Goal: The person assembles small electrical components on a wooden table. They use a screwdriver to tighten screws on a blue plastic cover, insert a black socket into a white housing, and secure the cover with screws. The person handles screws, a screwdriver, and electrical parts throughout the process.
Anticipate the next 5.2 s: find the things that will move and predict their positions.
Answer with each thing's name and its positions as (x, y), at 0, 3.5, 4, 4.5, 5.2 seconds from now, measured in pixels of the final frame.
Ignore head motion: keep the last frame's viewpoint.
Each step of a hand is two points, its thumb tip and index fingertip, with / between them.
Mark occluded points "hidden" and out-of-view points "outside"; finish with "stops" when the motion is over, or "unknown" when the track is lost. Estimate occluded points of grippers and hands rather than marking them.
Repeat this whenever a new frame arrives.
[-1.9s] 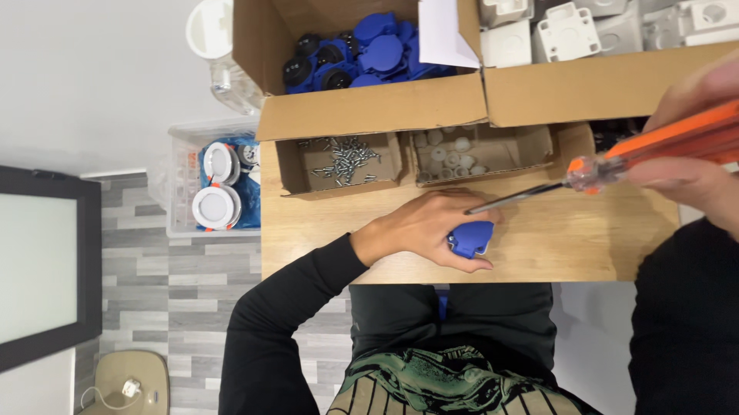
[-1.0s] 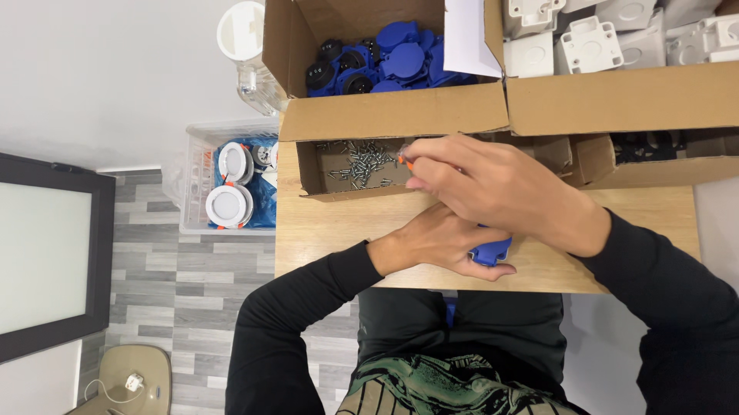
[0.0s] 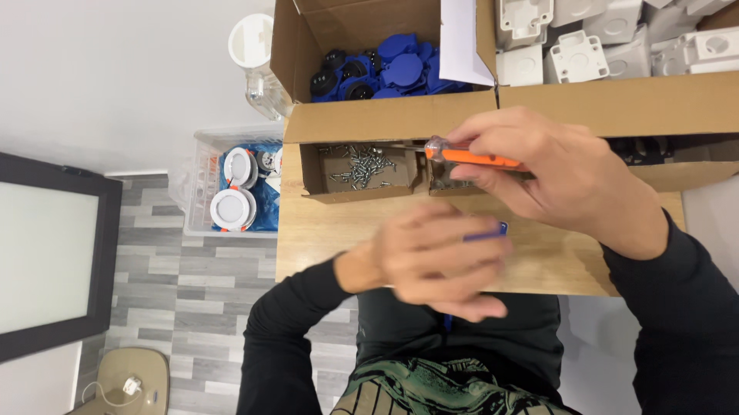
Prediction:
orange-handled screwdriver: (450, 153) hidden hidden (640, 244) (570, 223)
white socket housing with blue cover: (490, 233) (490, 233) (490, 233) (486, 257) (487, 250)
small silver screw: (378, 150) (437, 75) (497, 214) (517, 261) hidden
left hand: (500, 313)/(492, 265) (419, 86)/(414, 84) (459, 196)/(477, 141) (455, 251)/(494, 248) (476, 274)/(477, 230)

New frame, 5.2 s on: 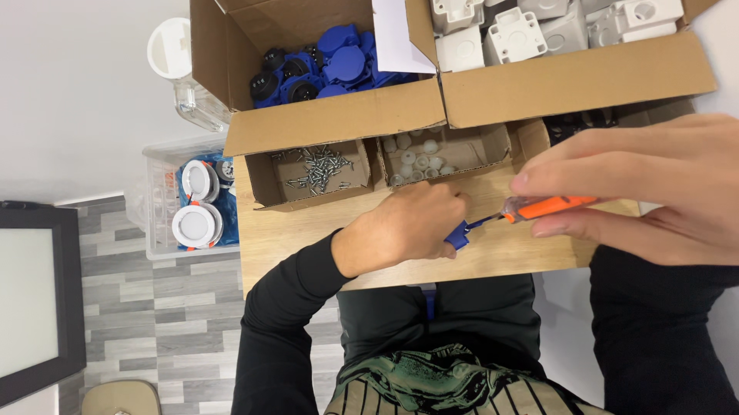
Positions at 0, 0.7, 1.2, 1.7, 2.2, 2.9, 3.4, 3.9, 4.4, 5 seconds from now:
orange-handled screwdriver: (525, 207) (511, 185) (500, 195) (505, 192) (522, 206) (522, 201) (513, 204) (517, 224) (503, 204) (501, 205)
left hand: (448, 260)/(445, 217) (457, 265)/(474, 217) (461, 274)/(474, 222) stops
right hand: (545, 226)/(521, 178) (495, 205)/(481, 139) (540, 192)/(471, 168) (474, 216)/(467, 154) (555, 206)/(489, 201) (564, 207)/(482, 180) (493, 222)/(480, 181) (572, 218)/(485, 195) (472, 224)/(478, 160) (487, 227)/(472, 174)

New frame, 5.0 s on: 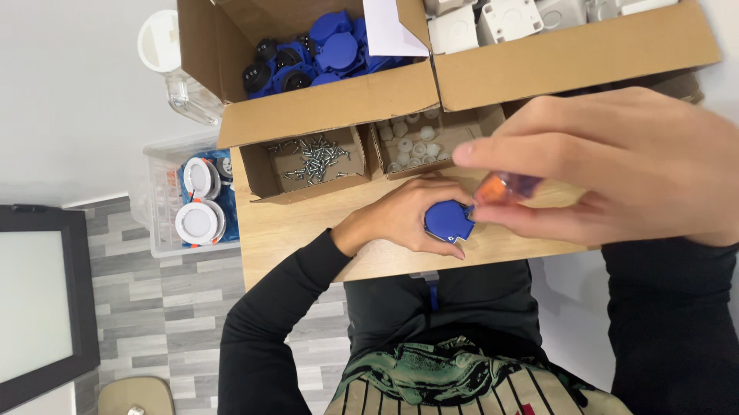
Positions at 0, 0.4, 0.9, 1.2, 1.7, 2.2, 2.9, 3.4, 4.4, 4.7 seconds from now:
orange-handled screwdriver: (497, 190) (490, 189) (502, 200) (508, 159) (514, 209) (504, 212) (504, 215) (598, 207) outside (628, 115)
white socket housing with blue cover: (448, 220) (448, 221) (448, 220) (446, 220) (447, 223) (447, 224) (449, 221) (452, 221) (438, 115) (429, 126)
left hand: (462, 262)/(474, 212) (460, 262)/(472, 211) (462, 261)/(473, 210) (463, 260)/(477, 200) (461, 261)/(472, 211) (462, 251)/(479, 215) (465, 253)/(472, 210) (468, 254)/(470, 205) (451, 178)/(431, 88) (416, 175)/(433, 145)
right hand: (483, 213)/(465, 158) (508, 221)/(462, 159) (499, 231)/(467, 168) (478, 212)/(448, 180) (531, 215)/(471, 208) (480, 239)/(458, 193) (510, 258)/(488, 205) (641, 272)/(605, 197) (609, 139)/(621, 21) (538, 172)/(533, 15)

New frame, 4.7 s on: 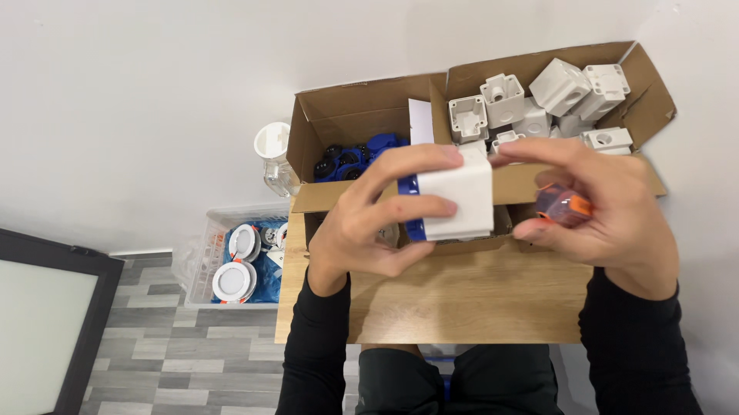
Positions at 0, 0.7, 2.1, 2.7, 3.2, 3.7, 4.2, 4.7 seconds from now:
orange-handled screwdriver: (561, 205) (536, 229) (547, 225) (554, 240) (564, 216) (547, 216) (548, 224) (538, 215)
white socket housing with blue cover: (448, 198) (459, 206) (470, 215) (468, 214) (481, 210) (471, 200) (464, 209) (464, 205)
left hand: (438, 228)/(450, 207) (459, 233)/(450, 161) (450, 243)/(465, 218) (454, 250)/(452, 189) (459, 243)/(454, 179) (465, 246)/(453, 189) (468, 269)/(456, 177) (463, 249)/(454, 182)
right hand: (513, 234)/(507, 151) (492, 228)/(509, 194) (520, 276)/(510, 148) (486, 258)/(508, 194) (498, 251)/(518, 167) (513, 278)/(518, 124) (490, 249)/(502, 178) (508, 258)/(503, 140)

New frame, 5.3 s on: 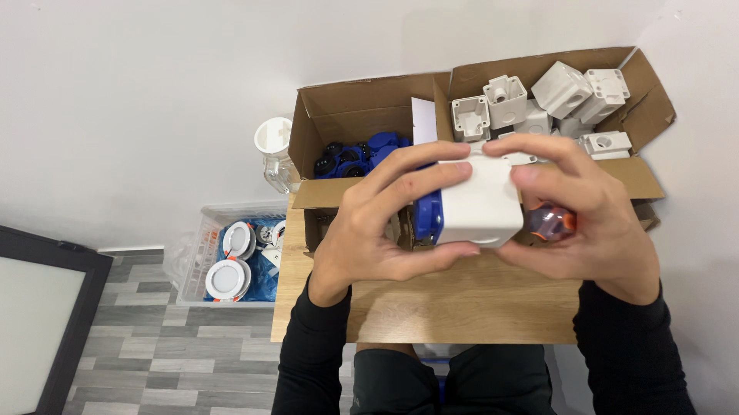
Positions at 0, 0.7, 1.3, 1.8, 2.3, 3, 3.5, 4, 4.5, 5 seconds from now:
orange-handled screwdriver: (551, 221) (571, 235) (586, 249) (525, 289) (530, 278) (520, 274) (508, 279) (514, 273) (508, 275) (518, 283)
white socket housing with blue cover: (469, 203) (479, 214) (447, 198) (232, 227) (225, 263) hidden hidden hidden hidden hidden
left hand: (474, 250)/(464, 170) (477, 284)/(461, 145) (445, 232)/(440, 178) (227, 240)/(216, 215) (231, 259)/(219, 252) (308, 281)/(306, 268) (298, 280)/(297, 273) (268, 183)/(266, 172) (389, 163)/(386, 148) (393, 161)/(383, 132)
right hand: (486, 250)/(513, 175) (496, 247)/(519, 190) (556, 274)/(546, 202) (488, 294)/(487, 276) (496, 278)/(502, 269) (487, 276)/(495, 268) (480, 289)/(488, 272) (484, 290)/(483, 271) (485, 289)/(491, 266) (490, 287)/(498, 271)

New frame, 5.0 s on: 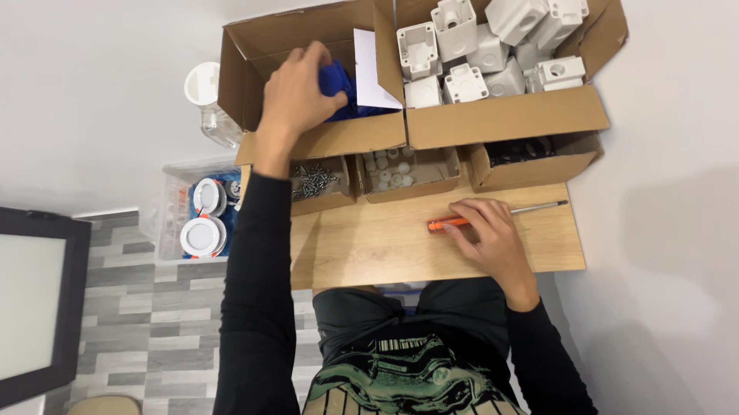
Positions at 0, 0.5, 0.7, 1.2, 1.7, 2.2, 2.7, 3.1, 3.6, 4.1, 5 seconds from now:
blue cover with black socket insert: (335, 83) (350, 219) (386, 246) (401, 253) (401, 250) (400, 254) (392, 243) stops
black rubber gasket: hidden hidden hidden hidden hidden (527, 207) (415, 241) (399, 250) stops
left hand: (341, 100)/(327, 67) (359, 241)/(357, 196) (397, 269)/(391, 232) (418, 276)/(400, 240) (419, 272)/(400, 237) (417, 282)/(394, 243) (393, 259)/(381, 232) (385, 249)/(387, 247) (386, 251)/(392, 254) stops
right hand: (445, 225)/(452, 210) (504, 187)/(504, 183) (507, 163)/(514, 152) (489, 137)/(520, 124) (510, 148)/(526, 145) (531, 199)/(534, 191) (430, 246)/(429, 226) (405, 252)/(409, 237) (411, 256)/(409, 258) (411, 255)/(408, 256) (409, 252)/(405, 252)

